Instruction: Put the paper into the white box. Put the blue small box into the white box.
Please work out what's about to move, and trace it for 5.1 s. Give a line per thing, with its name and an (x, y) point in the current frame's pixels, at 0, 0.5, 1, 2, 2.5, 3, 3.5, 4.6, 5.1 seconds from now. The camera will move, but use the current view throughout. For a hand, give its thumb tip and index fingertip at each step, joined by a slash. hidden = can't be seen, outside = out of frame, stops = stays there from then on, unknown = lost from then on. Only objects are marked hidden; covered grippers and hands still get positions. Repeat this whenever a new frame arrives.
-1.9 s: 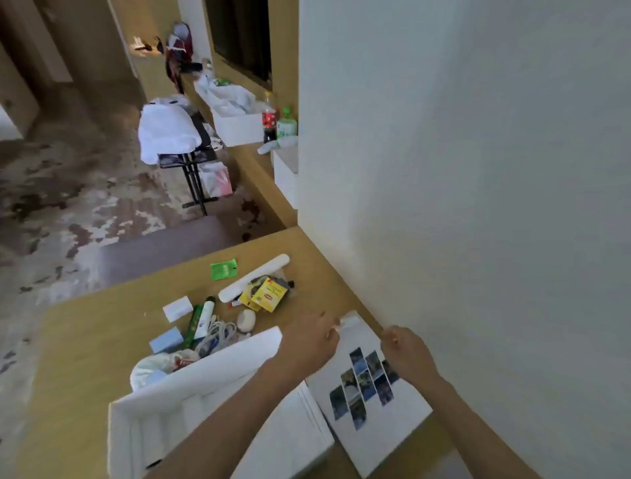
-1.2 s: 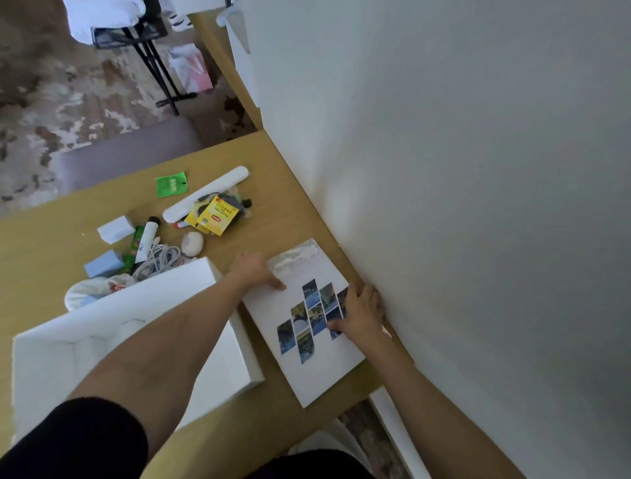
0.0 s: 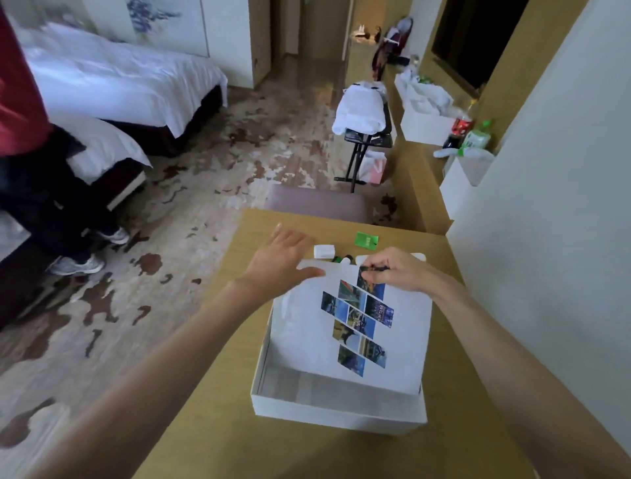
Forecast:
white paper with photo collage: (350, 328) (338, 358) (337, 363) (338, 370) (336, 363) stops
small light blue box: (297, 287) (297, 287) (297, 287) (297, 287) (298, 289) (299, 292) (294, 287) (312, 377) (296, 385)
small light blue box: (310, 269) (310, 269) (310, 269) (310, 269) (310, 269) (310, 269) (310, 265) (347, 386) (337, 389)
left hand: (321, 270)/(315, 237) (302, 296)/(309, 299) (300, 310)/(309, 303) (303, 369)/(327, 353) (308, 268)/(322, 272) (299, 301)/(304, 285) (296, 296)/(295, 284) (297, 380)/(311, 366) (286, 380)/(306, 364)
right hand: (362, 276)/(356, 281) (349, 311)/(352, 316) (357, 333)/(357, 315) (356, 383)/(345, 355) (362, 281)/(356, 278) (325, 266)/(321, 260) (312, 272)/(314, 260) (359, 401)/(355, 383) (332, 405)/(330, 378)

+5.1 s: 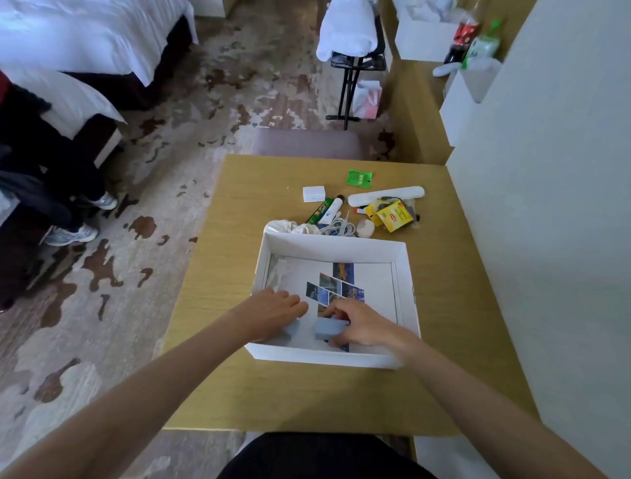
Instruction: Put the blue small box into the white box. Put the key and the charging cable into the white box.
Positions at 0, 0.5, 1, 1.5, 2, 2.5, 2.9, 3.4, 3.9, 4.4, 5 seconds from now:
small light blue box: (290, 328) (286, 338) (271, 339) stops
small light blue box: (331, 329) (310, 339) (304, 342) stops
keys with brown tag: hidden hidden hidden hidden hidden (298, 250) (302, 249) (315, 250) (321, 203) (317, 276) (319, 309)
coiled white charging cable: (341, 229) (341, 229) (341, 229) (341, 229) (341, 229) (341, 229) (337, 239) (353, 226) (369, 190) (346, 243) (327, 267)
left hand: (280, 324)/(299, 308) (277, 332)/(280, 327) (284, 314)/(290, 309) (298, 220)/(307, 214) (299, 213)/(306, 214) (327, 239)/(324, 229) (305, 246)/(304, 247) (316, 246)/(314, 248) (309, 203)/(314, 202) (311, 260)/(319, 264) (303, 280)/(301, 269)
right hand: (328, 344)/(325, 319) (309, 339)/(305, 328) (307, 324)/(303, 319) (359, 223)/(357, 216) (350, 208)/(351, 201) (350, 248)/(349, 239) (348, 249)/(348, 245) (368, 235)/(364, 230) (379, 207)/(378, 198) (361, 254)/(360, 249) (339, 274)/(339, 269)

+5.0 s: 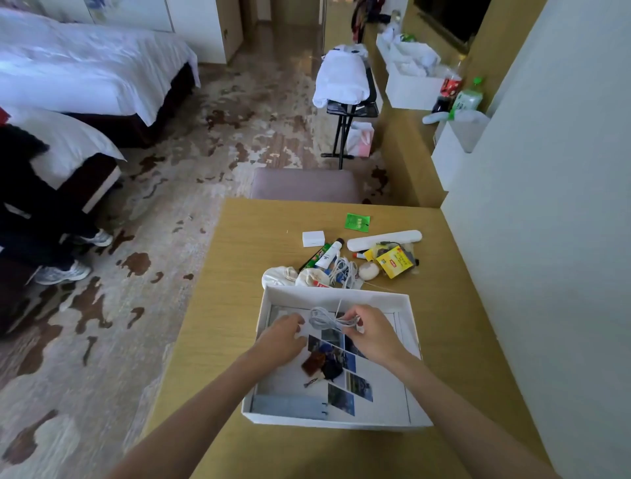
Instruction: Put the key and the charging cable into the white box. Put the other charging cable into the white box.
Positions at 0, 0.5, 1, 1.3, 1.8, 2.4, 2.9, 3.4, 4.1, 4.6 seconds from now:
keys with brown tag: (322, 365) (322, 365) (330, 366) (333, 376) (328, 373) stops
coiled white charging cable: (348, 275) (348, 275) (348, 275) (348, 275) (348, 275) (351, 280) (367, 263) (391, 268) (325, 336) (327, 322)
coiled white charging cable: (338, 270) (338, 270) (338, 270) (338, 270) (338, 270) (340, 265) (347, 259) (332, 238) (269, 319) (283, 312)
left hand: (305, 335)/(303, 321) (313, 318)/(315, 302) (328, 365)/(332, 343) (333, 369)/(339, 355) (313, 263)/(318, 264) (339, 267)/(329, 266) (347, 268)/(334, 264) (346, 250)/(339, 256) (281, 323)/(280, 325) (292, 317)/(290, 315)
right hand: (343, 327)/(343, 322) (340, 322)/(340, 313) (352, 339)/(347, 329) (350, 355)/(350, 352) (371, 275)/(366, 274) (344, 274)/(360, 278) (363, 258)/(372, 269) (388, 278)/(399, 268) (328, 342)/(323, 328) (324, 334)/(321, 313)

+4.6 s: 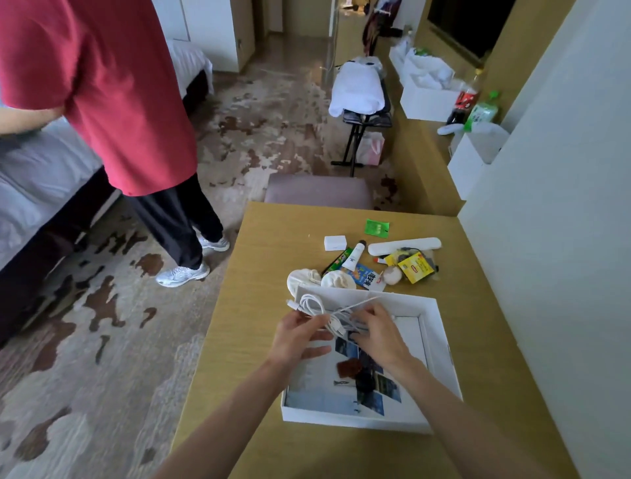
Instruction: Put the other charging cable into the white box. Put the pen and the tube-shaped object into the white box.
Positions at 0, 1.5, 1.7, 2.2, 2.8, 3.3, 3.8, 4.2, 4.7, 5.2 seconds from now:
coiled white charging cable: (318, 311) (358, 344) (358, 349) stops
green pen: (338, 261) (338, 261) (338, 261) (338, 261) (338, 261) (338, 261) (338, 261) (343, 258) (349, 241) (353, 316)
white tube with black cap: (354, 256) (354, 256) (354, 256) (354, 256) (354, 256) (354, 256) (354, 256) (354, 256) (388, 236) (406, 314)
left hand: (329, 316)/(324, 315) (352, 349)/(352, 328) (345, 348)/(344, 332) (338, 327)/(342, 327) (352, 324)/(355, 314) (339, 271)/(349, 272) (334, 263)/(335, 263) (340, 263)/(330, 260) (353, 246)/(345, 246) (349, 329)/(347, 316)
right hand: (352, 335)/(349, 315) (365, 335)/(361, 333) (372, 348)/(372, 330) (376, 352)/(375, 343) (388, 344)/(384, 344) (408, 275)/(402, 278) (372, 261)/(376, 270) (349, 253)/(360, 256) (388, 232)/(381, 238) (401, 316)/(400, 307)

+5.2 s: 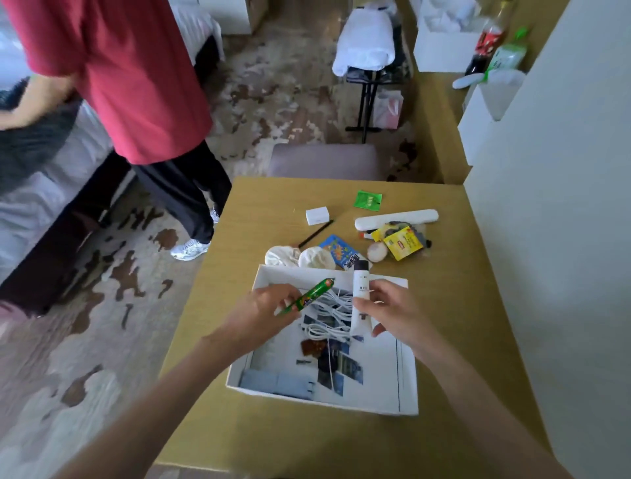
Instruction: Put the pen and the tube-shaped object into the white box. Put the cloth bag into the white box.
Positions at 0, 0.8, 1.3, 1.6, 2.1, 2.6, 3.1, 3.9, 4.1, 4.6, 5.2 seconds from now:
green pen: (308, 297) (283, 368) stops
white tube with black cap: (361, 296) (306, 347) (293, 359) stops
cream cloth bag: (300, 258) (300, 258) (300, 258) (300, 258) (303, 264) (293, 244) (284, 239) (278, 292) (274, 305) (276, 307) (281, 304)
left hand: (300, 311)/(299, 298) (260, 326)/(272, 326) (260, 288)/(273, 280) (285, 252)/(297, 250) (286, 256)/(282, 244) (274, 248)/(268, 249) (258, 220)/(282, 231) (263, 305)/(265, 285) (255, 325)/(260, 302) (248, 304)/(248, 292) (262, 284)/(260, 269)
right hand: (351, 299)/(353, 289) (302, 361)/(302, 343) (316, 332)/(313, 331) (357, 274)/(355, 272) (323, 250)/(322, 242) (313, 231)/(311, 231) (297, 237)/(310, 245) (288, 261)/(281, 294) (265, 293)/(273, 293) (273, 302)/(276, 285) (285, 319)/(275, 290)

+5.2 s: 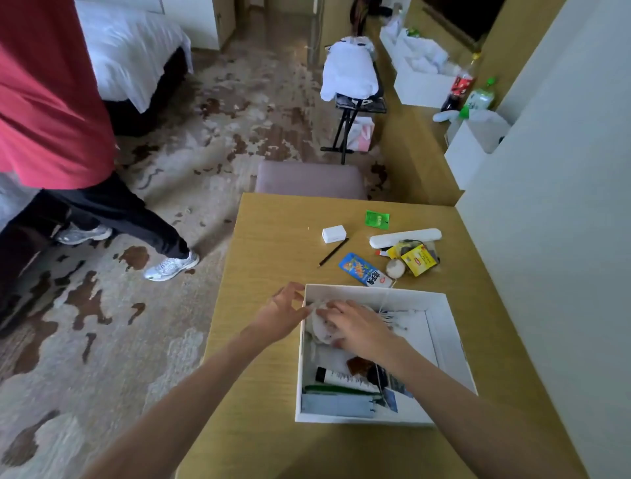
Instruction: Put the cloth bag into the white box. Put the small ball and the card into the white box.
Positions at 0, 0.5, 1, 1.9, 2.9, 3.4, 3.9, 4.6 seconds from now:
small off-white ball: (395, 269) (395, 269) (395, 269) (392, 271) (380, 359) (337, 362) (348, 369) hidden
blue and white snack packet: (366, 272) (366, 272) (366, 272) (373, 277) (358, 280) (317, 307) (376, 325) (345, 356)
left hand: (312, 304)/(304, 289) (311, 304)/(304, 291) (319, 269)/(330, 266) (364, 277)/(368, 260) (351, 282)/(353, 274) (308, 304)/(308, 298) (372, 328)/(370, 320) (311, 319)/(312, 289)
right hand: (332, 339)/(319, 310) (321, 338)/(316, 310) (370, 288)/(365, 270) (399, 268)/(386, 263) (373, 371)/(371, 338) (337, 366)/(333, 348) (389, 335)/(388, 328) (360, 348)/(349, 338)

